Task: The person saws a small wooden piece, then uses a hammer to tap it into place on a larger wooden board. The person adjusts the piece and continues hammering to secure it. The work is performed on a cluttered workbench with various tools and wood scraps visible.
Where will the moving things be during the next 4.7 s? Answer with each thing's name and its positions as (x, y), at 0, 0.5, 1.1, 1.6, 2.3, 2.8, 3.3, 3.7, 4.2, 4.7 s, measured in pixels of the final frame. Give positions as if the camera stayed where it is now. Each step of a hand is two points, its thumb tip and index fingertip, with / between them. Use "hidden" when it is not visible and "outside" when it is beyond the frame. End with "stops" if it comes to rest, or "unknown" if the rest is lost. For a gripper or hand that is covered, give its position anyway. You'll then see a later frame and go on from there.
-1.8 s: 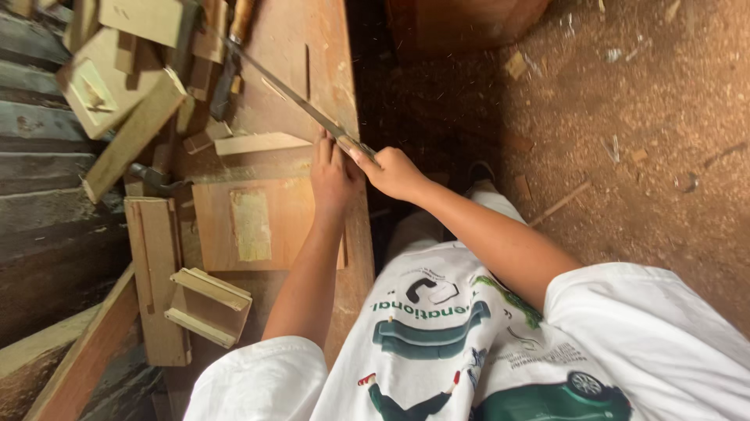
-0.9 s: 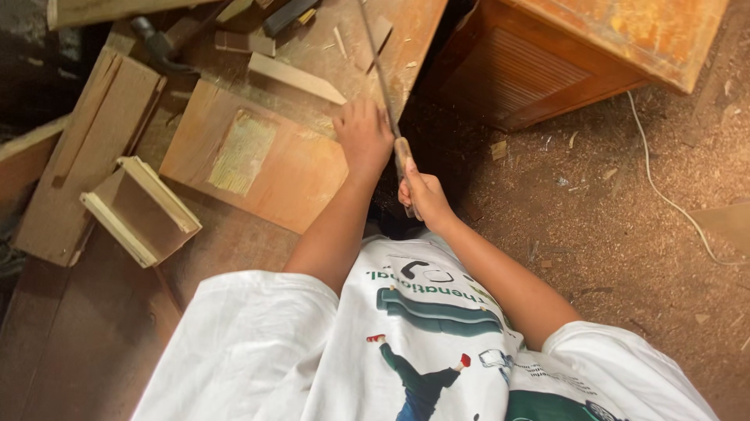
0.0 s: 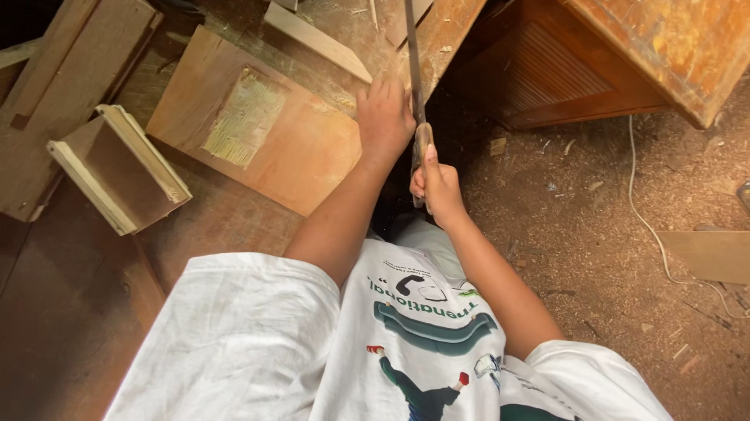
hand saw with wooden handle: (418, 108) (421, 110) (421, 142) (420, 121) (420, 134) (416, 133) (411, 120) (425, 116) (421, 100) (419, 103)
small pointed wooden piece: hidden hidden hidden hidden (409, 92) (406, 93) (399, 89) (398, 89) (390, 80) (394, 82)
left hand: (407, 94)/(401, 94) (408, 92)/(403, 90) (408, 95)/(404, 80) (412, 90)/(407, 91) (408, 91)/(403, 92) (407, 89)/(401, 89) (402, 84)/(398, 86) (404, 81)/(399, 82) (403, 76)/(395, 76) (407, 83)/(402, 77)
right hand: (433, 155)/(429, 193) (436, 159)/(432, 196) (435, 188)/(432, 228) (436, 180)/(432, 218) (434, 204)/(433, 241) (428, 191)/(425, 230) (417, 184)/(409, 220) (422, 194)/(407, 205) (416, 167)/(396, 185) (412, 181)/(395, 211)

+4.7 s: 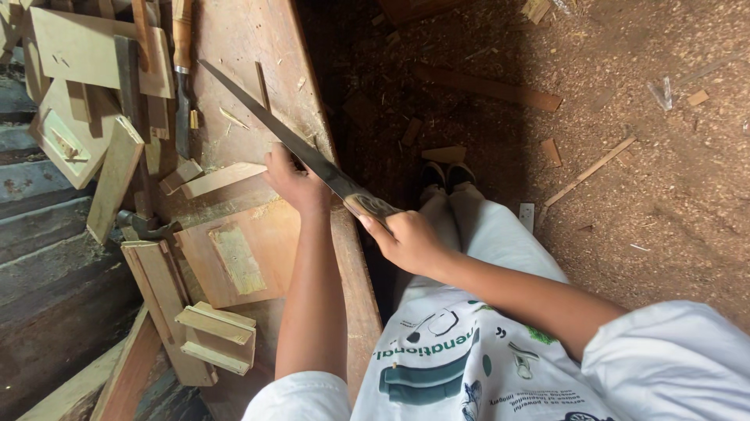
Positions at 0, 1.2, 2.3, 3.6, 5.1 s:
hand saw with wooden handle: (316, 164) (299, 146) (309, 148) (293, 141) (306, 148)
right hand: (366, 221)/(391, 241) (353, 199)/(371, 220) (366, 196)/(395, 221) (342, 189)/(373, 214) (354, 205)/(378, 226)

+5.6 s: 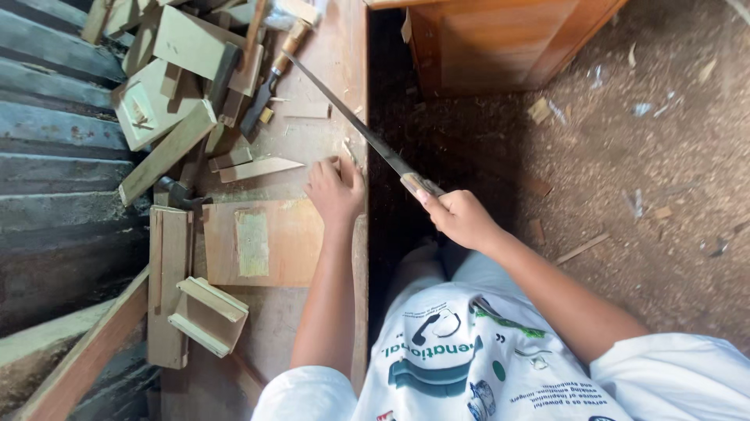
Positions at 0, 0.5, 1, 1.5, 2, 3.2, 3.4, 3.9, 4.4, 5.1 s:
hand saw with wooden handle: (381, 149) (343, 168) (341, 168) (341, 164) (344, 157) (343, 154) (344, 149) (354, 157) (345, 151) (356, 152)
small pointed wooden piece: (348, 153) (349, 171) (346, 172) (348, 173) (348, 169) (341, 155) hidden hidden hidden hidden
left hand: (356, 170)/(338, 161) (353, 177)/(333, 171) (350, 180)/(338, 181) (362, 190)/(340, 181) (363, 189)/(342, 181) (334, 152)/(328, 153) (333, 150)/(323, 143) (334, 144)/(327, 134) (333, 144)/(318, 136) (333, 144)/(321, 140)
right hand: (422, 195)/(446, 227) (378, 189)/(403, 218) (376, 184)/(403, 210) (382, 181)/(408, 208) (382, 178)/(410, 206) (384, 175)/(411, 202) (380, 166)/(408, 191) (382, 176)/(411, 202) (379, 167)/(407, 191) (392, 173)/(418, 198)

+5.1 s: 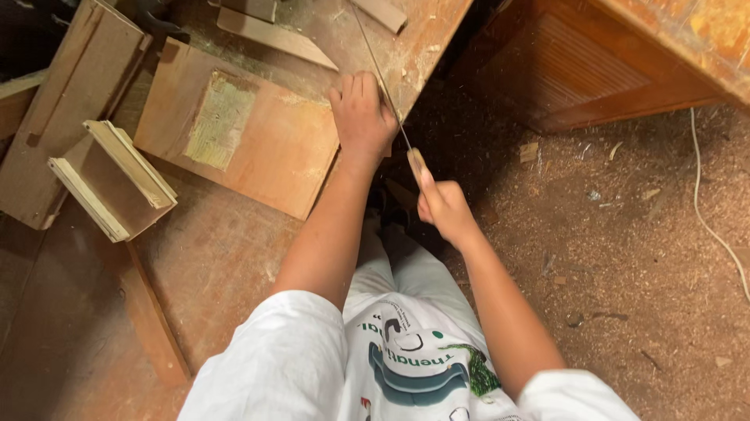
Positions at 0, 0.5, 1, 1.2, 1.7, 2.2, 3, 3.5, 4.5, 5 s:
hand saw with wooden handle: (401, 129) (394, 104) (411, 133) (405, 136) (396, 120) (407, 143) (409, 154) (407, 126) (403, 117) (404, 129)
right hand: (426, 176)/(434, 214) (421, 158)/(429, 202) (447, 189)/(459, 230) (435, 182)/(442, 225) (425, 168)/(437, 211) (435, 202)/(445, 238) (437, 203)/(438, 237) (433, 178)/(437, 216) (426, 169)/(428, 208) (427, 184)/(429, 224)

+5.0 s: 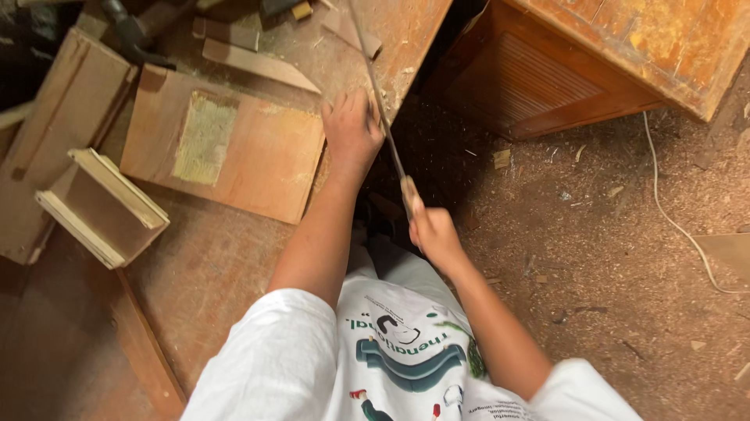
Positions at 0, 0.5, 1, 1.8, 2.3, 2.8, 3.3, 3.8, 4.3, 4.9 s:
hand saw with wooden handle: (391, 143) (402, 173) (418, 161) (449, 158) (399, 151) (391, 137) (375, 134) (388, 136) (391, 152) (405, 164)
small pointed wooden piece: (373, 110) (372, 121) (376, 135) (375, 137) (376, 130) (378, 129) (376, 130) (381, 133) (382, 140) (393, 134)
left hand: (369, 113)/(368, 107) (367, 115)/(363, 112) (379, 127)/(371, 125) (369, 132)/(364, 127) (369, 129)/(366, 119) (374, 129)/(370, 118) (377, 126)/(370, 118) (377, 131)/(371, 116) (379, 137)/(372, 127) (383, 125)/(376, 116)
right hand: (416, 193)/(418, 230) (426, 215)/(430, 254) (433, 265)/(429, 244) (471, 127)/(465, 161) (419, 117)/(419, 151) (418, 105)/(419, 136) (388, 94)/(387, 128) (393, 117)/(397, 148) (392, 164)/(392, 188) (402, 197)/(401, 216)

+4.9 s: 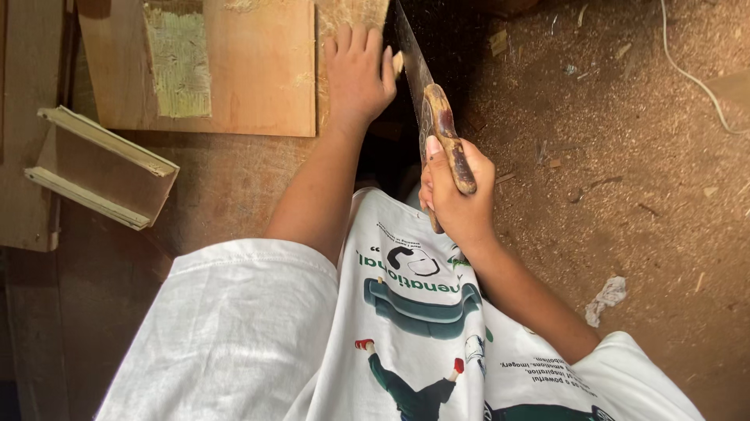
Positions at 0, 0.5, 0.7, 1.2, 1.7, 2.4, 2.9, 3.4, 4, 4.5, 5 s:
hand saw with wooden handle: (429, 103) (446, 108) (474, 100) (437, 85) (412, 68) (396, 68) (399, 63) (407, 64) (399, 76) (409, 24) (463, 79)
small pointed wooden piece: (397, 63) (393, 49) (398, 46) (392, 28) (391, 23) (378, 14) (380, 7) outside outside (390, 4) (401, 18)
left hand: (384, 54)/(374, 42) (382, 39)/(375, 36) (391, 46)/(378, 27) (381, 29)/(375, 24) (383, 11)/(374, 6) (373, 3)/outside (371, 5)/(370, 2) outside outside outside (383, 6)/(378, 8)
right hand: (429, 146)/(430, 168) (438, 163)/(437, 180) (459, 166)/(457, 172) (445, 172)/(438, 162) (428, 124)/(416, 151) (414, 122)/(404, 151) (418, 115)/(412, 151) (429, 128)/(427, 165) (425, 150)/(420, 183) (421, 84)/(414, 127) (461, 169)/(454, 196)

